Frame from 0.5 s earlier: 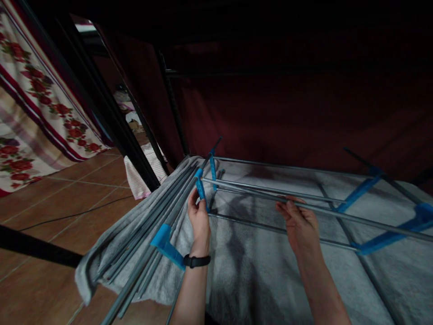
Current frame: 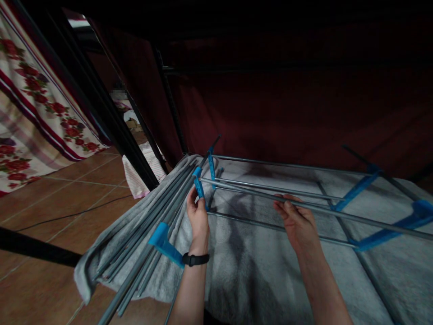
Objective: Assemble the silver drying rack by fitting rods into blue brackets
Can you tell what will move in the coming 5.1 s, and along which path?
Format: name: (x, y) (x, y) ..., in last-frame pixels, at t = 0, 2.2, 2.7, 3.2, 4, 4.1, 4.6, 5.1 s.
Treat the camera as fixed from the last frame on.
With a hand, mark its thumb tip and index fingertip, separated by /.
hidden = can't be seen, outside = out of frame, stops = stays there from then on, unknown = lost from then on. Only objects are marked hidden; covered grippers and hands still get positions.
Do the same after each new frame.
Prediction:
silver metal rod: (298, 202) (303, 201) (278, 196) (277, 195) (282, 193) (283, 193) (281, 191) (281, 186)
left hand: (203, 198)/(196, 188) (410, 233)/(410, 225) outside/(425, 239) (421, 238)/(401, 236) (417, 231)/(411, 231) (418, 227)/(406, 225) (419, 220)/(391, 208) (416, 214)/(387, 209)

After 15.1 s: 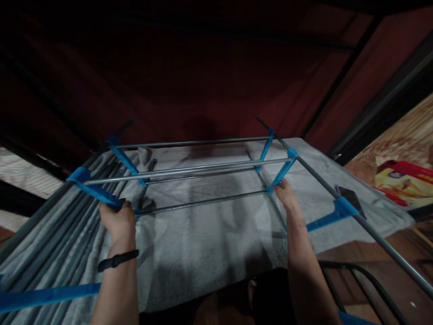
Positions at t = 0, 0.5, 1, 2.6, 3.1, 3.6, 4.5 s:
right hand: (273, 187)/(272, 181) (277, 187)/(276, 184) (276, 186)/(276, 182) (286, 170)/(299, 151) (284, 171)/(297, 151) (284, 171)/(297, 152) (282, 175)/(295, 162)

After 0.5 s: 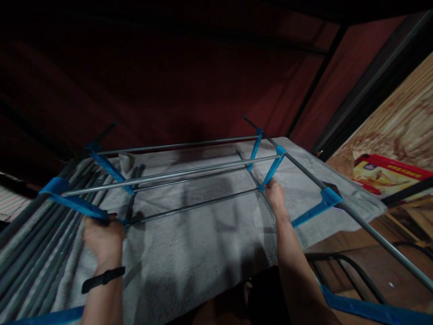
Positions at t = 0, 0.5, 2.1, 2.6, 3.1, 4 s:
silver metal rod: (198, 170) (195, 170) (196, 169) (196, 169) (184, 171) (186, 172)
right hand: (267, 187)/(266, 183) (265, 185)/(266, 182) (273, 169)/(284, 150) (272, 171)/(282, 151) (271, 171)/(282, 152) (270, 174)/(282, 162)

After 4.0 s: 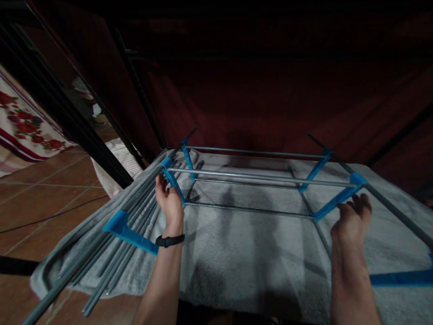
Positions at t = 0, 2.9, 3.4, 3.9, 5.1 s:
right hand: (339, 205)/(361, 194) (317, 209)/(328, 201) (295, 215)/(304, 209) (265, 233)/(263, 220) (254, 220)/(250, 210)

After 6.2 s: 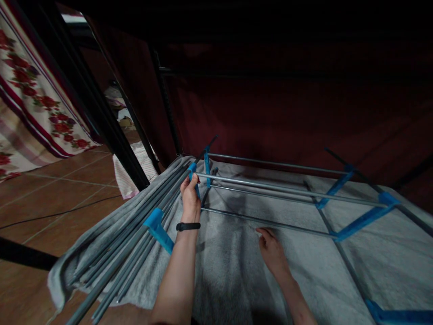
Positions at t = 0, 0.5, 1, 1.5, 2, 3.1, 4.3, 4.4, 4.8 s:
silver metal rod: (272, 186) (275, 187) (280, 187) (284, 189) stops
left hand: (196, 174)/(196, 178) (196, 174)/(196, 176) (196, 174)/(196, 176) (197, 184)/(189, 177) (217, 233)/(215, 220) (228, 274)/(232, 256) (225, 297)/(236, 296) (228, 305)/(236, 303) (231, 309)/(236, 310)
right hand: (263, 241)/(255, 230) (263, 242)/(254, 231) (260, 245)/(253, 235) (261, 247)/(254, 236) (261, 252)/(255, 238) (259, 270)/(256, 251) unknown

